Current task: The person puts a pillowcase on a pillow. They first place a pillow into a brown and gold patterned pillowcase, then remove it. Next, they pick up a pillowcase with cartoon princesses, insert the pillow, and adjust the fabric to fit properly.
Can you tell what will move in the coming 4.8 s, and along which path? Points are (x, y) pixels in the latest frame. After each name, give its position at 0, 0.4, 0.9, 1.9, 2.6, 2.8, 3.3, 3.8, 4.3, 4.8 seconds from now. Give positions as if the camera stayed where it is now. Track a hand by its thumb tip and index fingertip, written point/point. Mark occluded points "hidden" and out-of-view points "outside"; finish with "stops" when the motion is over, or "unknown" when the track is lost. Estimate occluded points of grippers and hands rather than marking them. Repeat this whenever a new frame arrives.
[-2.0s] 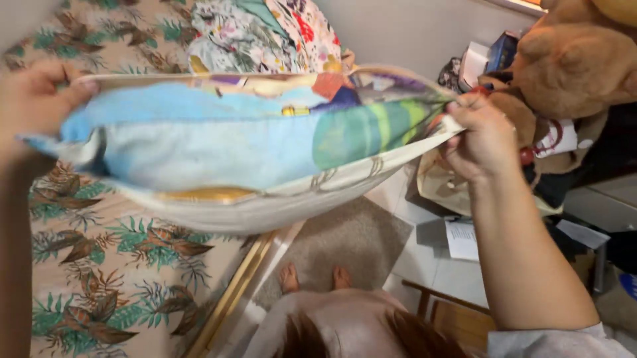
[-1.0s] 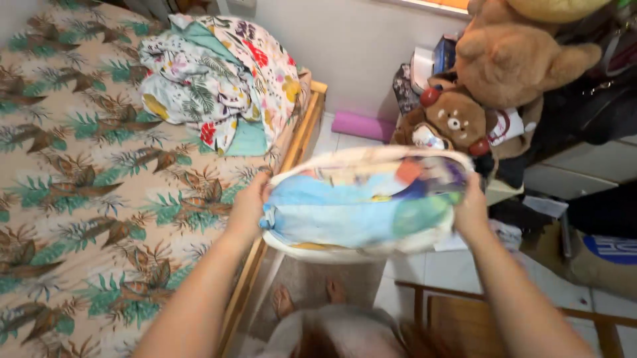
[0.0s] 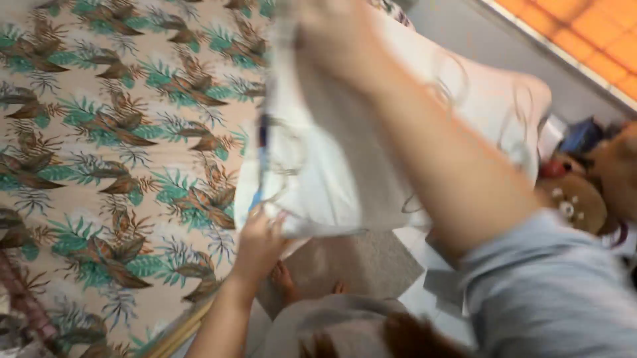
cream pillowcase with gold rings: (373, 159) (252, 142) (242, 160) (227, 209) (236, 191) (239, 191) (234, 184) (216, 185) (195, 210) (195, 209)
blue cartoon print pillow: (263, 154) (204, 188) (143, 223) hidden hidden (114, 290) (120, 286) (48, 274) hidden hidden
left hand: (283, 214)/(276, 212) (195, 248)/(199, 268) (159, 212)/(181, 205) (113, 260)/(87, 267) (93, 275)/(94, 266) (145, 279)/(149, 261) (201, 259)/(171, 236) (150, 220)/(142, 217) (268, 147)/(263, 150) (271, 152)/(266, 156)
right hand: outside (230, 201)/(211, 193) (306, 178)/(300, 168) (222, 171)/(214, 155) (289, 129)/(287, 124) (280, 123)/(279, 119) (269, 146)/(266, 130) (259, 163)/(253, 162) (318, 121)/(331, 119) (324, 112)/(329, 120)

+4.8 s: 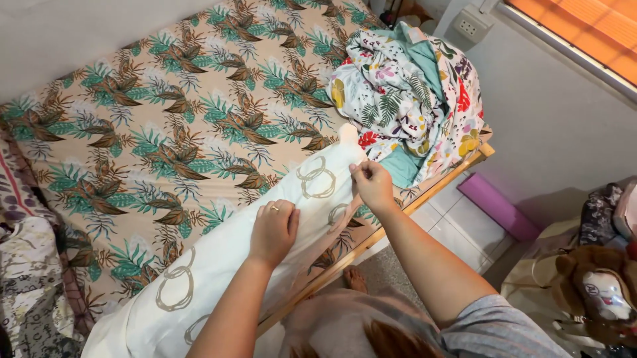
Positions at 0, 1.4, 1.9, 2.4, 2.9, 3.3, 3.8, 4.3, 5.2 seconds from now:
cream pillowcase with gold rings: (219, 264) (234, 261) (235, 261) (228, 259) (231, 260) (226, 253) (231, 258) (231, 260) (227, 255)
left hand: (298, 212)/(292, 216) (325, 215)/(332, 199) (323, 201)/(325, 194) (320, 209)/(318, 196) (324, 211)/(320, 211) (313, 200)/(312, 181) (315, 199)/(312, 195) (307, 202)/(306, 198) (301, 226)/(308, 210)
right hand: (353, 168)/(358, 175) (353, 186)/(358, 182) (346, 192)/(351, 180) (339, 188)/(342, 182) (337, 195)/(340, 185) (334, 213)/(330, 205) (346, 190)/(351, 185) (340, 203)/(348, 185) (317, 229)/(319, 222)

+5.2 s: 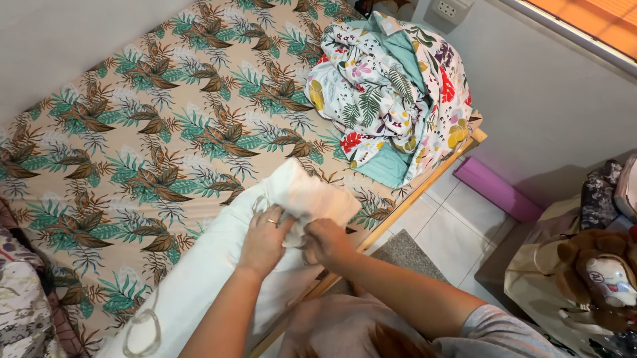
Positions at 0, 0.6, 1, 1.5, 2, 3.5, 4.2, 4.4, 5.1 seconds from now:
cream pillowcase with gold rings: (214, 273) (199, 282) (179, 280) (190, 258) (192, 240) (63, 294) outside outside outside
left hand: (288, 237)/(294, 219) (276, 244)/(276, 231) (236, 243)/(234, 241) (174, 260)/(165, 256) (187, 263)/(184, 256) outside outside outside outside
right hand: (306, 238)/(308, 230) (293, 231)/(285, 221) (318, 225)/(319, 217) (302, 202)/(302, 199) (221, 257)/(225, 248) (152, 312)/(146, 297) outside outside outside

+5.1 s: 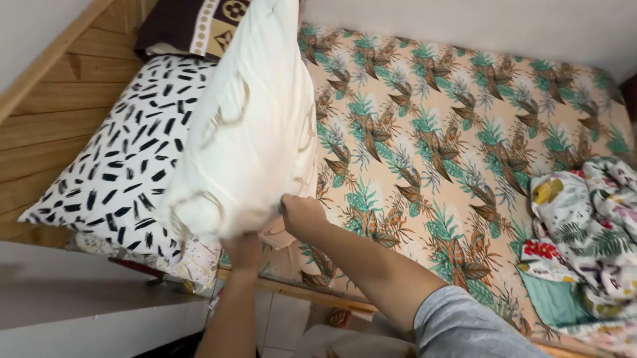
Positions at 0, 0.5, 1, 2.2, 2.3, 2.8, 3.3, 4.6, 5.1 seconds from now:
cream pillowcase with gold rings: (249, 134) (354, 111) (350, 143) (366, 168) (367, 170) (362, 177) (370, 181) (383, 204) (398, 215)
blue cartoon print pillow: hidden hidden hidden (412, 243) (413, 240) (444, 252) (450, 268) (428, 328) hidden
left hand: (245, 208)/(246, 206) (341, 112)/(332, 120) (327, 182)/(319, 174) (364, 233)/(362, 231) (362, 229)/(358, 231) (393, 242)/(389, 233) (438, 254)/(439, 245) (368, 255)/(367, 251) (359, 258)/(357, 257)
right hand: (284, 210)/(287, 209) (371, 258)/(380, 251) (402, 287)/(391, 292) (399, 256)/(401, 260) (396, 250)/(397, 250) (388, 239)/(387, 228) (388, 250)/(385, 231) (425, 288)/(423, 300) (502, 292)/(501, 291)

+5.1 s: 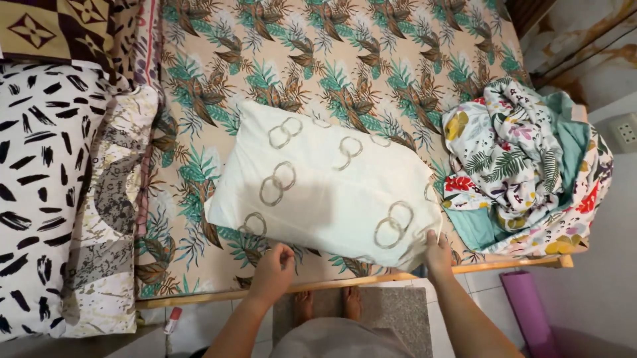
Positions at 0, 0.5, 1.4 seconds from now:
cream pillowcase with gold rings: (326, 187) (328, 200) (330, 204)
left hand: (293, 256)/(291, 254) (288, 219)/(284, 213) (319, 136)/(319, 135)
right hand: (431, 232)/(430, 229) (438, 276)/(431, 275) (463, 205)/(439, 206)

